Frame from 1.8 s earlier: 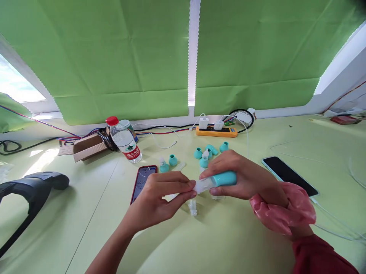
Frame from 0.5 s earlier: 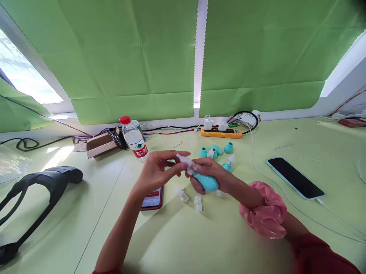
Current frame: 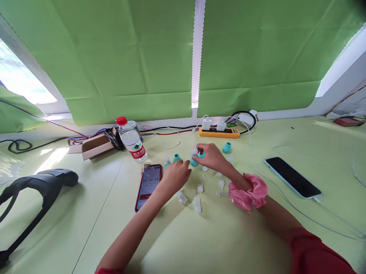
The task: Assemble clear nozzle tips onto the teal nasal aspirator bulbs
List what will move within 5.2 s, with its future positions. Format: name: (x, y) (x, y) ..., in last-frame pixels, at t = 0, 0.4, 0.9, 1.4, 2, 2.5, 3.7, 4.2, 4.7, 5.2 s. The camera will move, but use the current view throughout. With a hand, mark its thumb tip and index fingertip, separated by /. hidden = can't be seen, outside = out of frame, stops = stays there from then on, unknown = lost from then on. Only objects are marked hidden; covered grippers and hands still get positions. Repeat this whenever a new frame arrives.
clear plastic connector: hidden hidden (188, 168) (185, 158) (198, 171) (200, 171) (203, 173) (209, 175) stops
left hand: (188, 169)/(188, 163) (188, 176)/(189, 176) (185, 173)/(191, 172) (193, 163)/(191, 155) (204, 179)/(205, 162) (205, 180)/(207, 165) (206, 181)/(206, 174) (202, 181)/(213, 177) (203, 182)/(216, 179) (202, 182)/(216, 179)
right hand: (195, 157)/(197, 154) (199, 154)/(197, 148) (207, 179)/(203, 181) (210, 176)/(203, 179) (213, 174)/(215, 174) (211, 176)/(212, 177) (215, 177)/(213, 170) (208, 186)/(206, 171) (211, 185)/(209, 176) (210, 186)/(208, 176)

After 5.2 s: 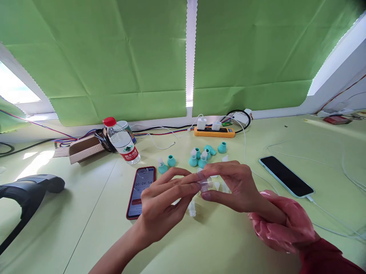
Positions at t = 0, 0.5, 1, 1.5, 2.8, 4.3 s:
teal aspirator bulb: (222, 148) (222, 148) (222, 148) (222, 148) (220, 142) (209, 182)
clear plastic connector: (203, 183) (203, 182) (204, 182) (201, 183) (183, 161) (190, 181)
left hand: (194, 191)/(207, 191) (193, 191)/(208, 191) (195, 192)/(204, 187) (197, 193)/(205, 184) (184, 171)/(181, 151) (194, 186)/(198, 177)
right hand: (202, 196)/(199, 185) (201, 197)/(197, 181) (202, 195)/(196, 179) (202, 188)/(194, 182) (224, 145)/(229, 138) (208, 177)/(201, 176)

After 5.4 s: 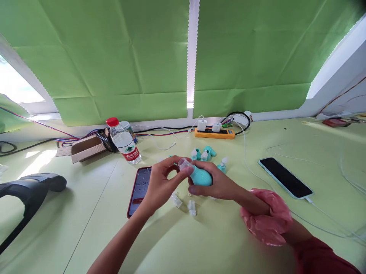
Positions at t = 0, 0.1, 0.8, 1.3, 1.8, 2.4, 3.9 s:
teal aspirator bulb: (201, 177) (199, 178) (173, 183) (178, 179) (181, 182) (180, 180) (178, 171)
clear plastic connector: (185, 165) (184, 166) (185, 175) (190, 175) (192, 179) (193, 175) (176, 165)
clear nozzle tip: hidden hidden (197, 188) (202, 174) (202, 178) (203, 174) (175, 162)
left hand: (192, 172)/(192, 166) (189, 167)/(189, 165) (188, 175)/(188, 173) (197, 181)/(197, 175) (198, 185)/(197, 180) (197, 180)/(196, 173) (177, 166)/(178, 160)
right hand: (190, 192)/(188, 180) (190, 193)/(186, 174) (202, 191)/(203, 192) (202, 185)/(204, 176) (198, 191)/(211, 180) (205, 181)/(207, 177) (203, 175)/(201, 177)

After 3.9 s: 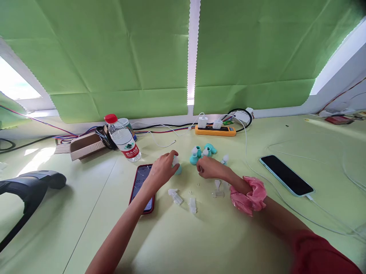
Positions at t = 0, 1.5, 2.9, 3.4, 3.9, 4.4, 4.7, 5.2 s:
clear plastic connector: (193, 205) (190, 168) (189, 168) (189, 166) (188, 165) (189, 164) (190, 166) (190, 168)
left hand: (177, 164)/(178, 157) (193, 172)/(194, 166) (195, 171)/(194, 165) (196, 170)/(193, 164) (193, 167)/(192, 164) (195, 169)/(193, 160) (196, 176)/(194, 161) (196, 176)/(195, 163)
right hand: (204, 172)/(201, 174) (196, 166)/(195, 162) (196, 167)/(193, 164) (196, 165)/(190, 165) (197, 167)/(189, 163) (197, 168)/(193, 158) (198, 170)/(194, 163) (199, 172)/(195, 166)

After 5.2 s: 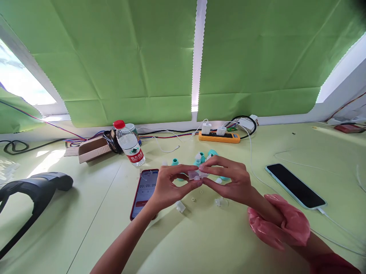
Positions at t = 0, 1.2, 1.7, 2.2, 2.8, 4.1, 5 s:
teal aspirator bulb: (213, 153) (213, 153) (213, 153) (217, 154) (220, 170) (213, 182) hidden
clear plastic connector: (195, 175) (187, 164) (186, 165) (185, 165) (195, 176) (196, 180) (221, 141)
left hand: (201, 183)/(200, 170) (189, 165)/(193, 158) (192, 167)/(195, 160) (187, 165)/(191, 159) (196, 182)/(197, 172) (200, 187)/(202, 176) (210, 191)/(215, 176)
right hand: (203, 179)/(200, 173) (216, 153)/(209, 143) (215, 145)/(212, 143) (215, 154)/(215, 148) (223, 181)/(222, 163) (199, 192)/(195, 185) (222, 151)/(216, 152)

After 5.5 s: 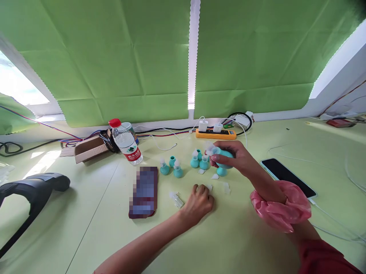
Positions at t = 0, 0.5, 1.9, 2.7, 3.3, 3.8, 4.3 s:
teal aspirator bulb: (225, 158) (223, 158) (221, 176) (219, 171) (218, 179) (215, 182) (219, 185)
clear plastic connector: (212, 150) (209, 154) (201, 174) (201, 172) (199, 173) (195, 177) (198, 176)
left hand: (206, 199)/(207, 200) (203, 192)/(210, 186) (190, 178)/(196, 168) (194, 172)/(195, 169) (189, 174)/(193, 166) (189, 174)/(190, 170) (190, 174)/(192, 170)
right hand: (210, 157)/(212, 159) (207, 163)/(208, 161) (207, 182)/(203, 175) (204, 181)/(204, 180) (203, 174)/(202, 185) (198, 176)/(198, 189) (200, 175)/(200, 188)

